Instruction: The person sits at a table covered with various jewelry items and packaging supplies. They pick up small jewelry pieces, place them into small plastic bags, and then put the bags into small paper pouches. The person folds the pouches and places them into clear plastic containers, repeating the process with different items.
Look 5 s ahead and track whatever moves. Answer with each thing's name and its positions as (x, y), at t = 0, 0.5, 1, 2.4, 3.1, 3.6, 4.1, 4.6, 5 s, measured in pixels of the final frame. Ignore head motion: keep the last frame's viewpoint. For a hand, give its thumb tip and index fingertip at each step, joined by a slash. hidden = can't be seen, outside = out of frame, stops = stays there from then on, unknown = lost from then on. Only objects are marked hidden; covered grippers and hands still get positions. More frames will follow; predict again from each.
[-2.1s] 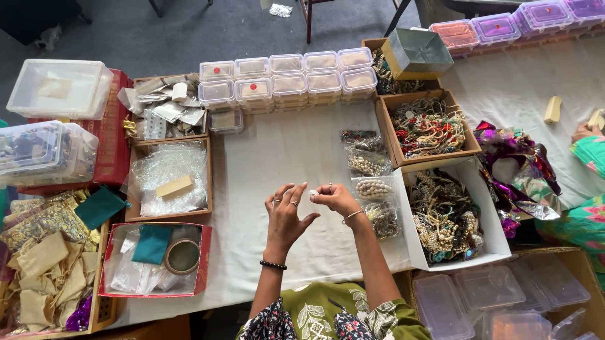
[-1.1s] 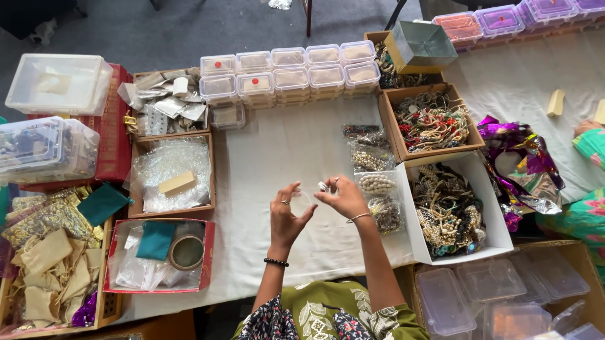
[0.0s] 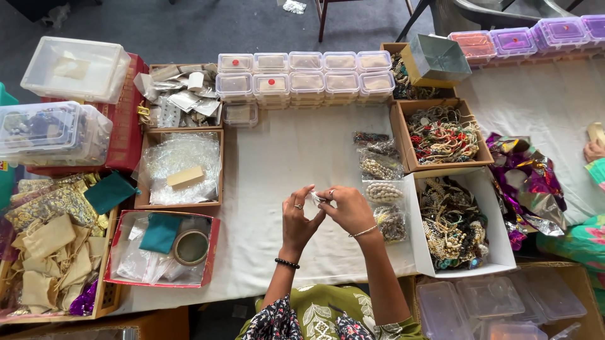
small clear plastic bag: (313, 199) (309, 195) (311, 196) (322, 193) (314, 190) (311, 184) (310, 196) (318, 181) (308, 185)
left hand: (324, 207)/(312, 186) (322, 202)/(308, 181) (323, 201)/(309, 180) (279, 185)/(305, 180) (302, 184)/(312, 187) (317, 193)/(310, 179) (308, 200)/(299, 193) (219, 216)/(218, 212) (56, 237)/(37, 242)
right hand: (320, 203)/(318, 193) (313, 195)/(315, 188) (329, 205)/(312, 198) (327, 185)/(329, 182) (325, 180)/(324, 180) (323, 188)/(321, 178) (321, 196)/(320, 191) (325, 179)/(325, 174) (316, 184)/(319, 179)

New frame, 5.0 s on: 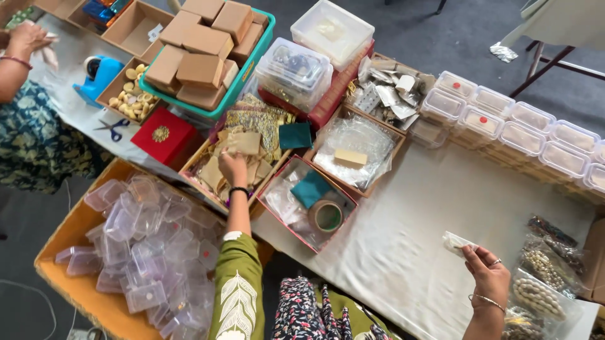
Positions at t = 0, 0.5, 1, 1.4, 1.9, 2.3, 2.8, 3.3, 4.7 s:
small clear plastic bag: (458, 245) (440, 240) (426, 234) (404, 223) (460, 253) (482, 268) hidden hidden hidden
beige drawstring pouch: hidden hidden (272, 143) (401, 199) (447, 231) (477, 253) (473, 255) (436, 252) (439, 251)
left hand: (240, 151)/(229, 147) (263, 155)/(258, 151) (276, 140)/(275, 143) (396, 201)/(398, 196) (454, 240)/(455, 235) (488, 263)/(489, 258) (495, 269)/(495, 263) (428, 257)/(422, 259) (426, 255)/(434, 244)
right hand: (469, 249)/(472, 246) (449, 243)/(455, 241) (436, 239)/(441, 236) (418, 229)/(419, 229) (466, 252)/(470, 256) (490, 270)/(491, 271) (484, 267)/(483, 259) (456, 280)/(451, 276) (440, 262)/(438, 251)

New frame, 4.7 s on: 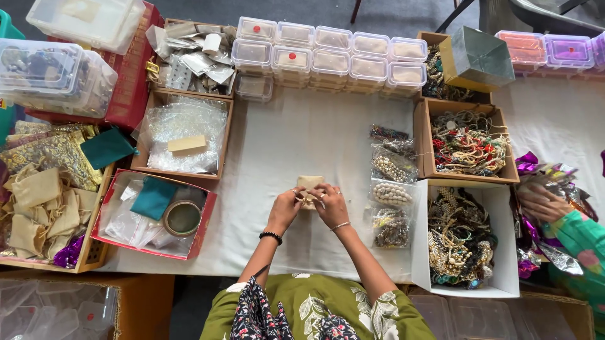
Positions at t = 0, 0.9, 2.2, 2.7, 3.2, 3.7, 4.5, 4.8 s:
beige drawstring pouch: (310, 191) (309, 189) (311, 191) (310, 185) (306, 189) (309, 190) (325, 170) (327, 177)
left hand: (301, 200)/(304, 187) (303, 200)/(302, 196) (299, 202)/(302, 198) (298, 179)/(296, 184) (294, 181)/(292, 181) (283, 199)/(289, 200) (78, 325)/(76, 319) (63, 311)/(62, 308)
right hand: (315, 200)/(309, 192) (307, 201)/(309, 199) (320, 204)/(315, 199) (318, 181)/(322, 182) (311, 202)/(305, 189) (314, 195)/(316, 201) (328, 173)/(330, 179) (329, 180)/(332, 188)

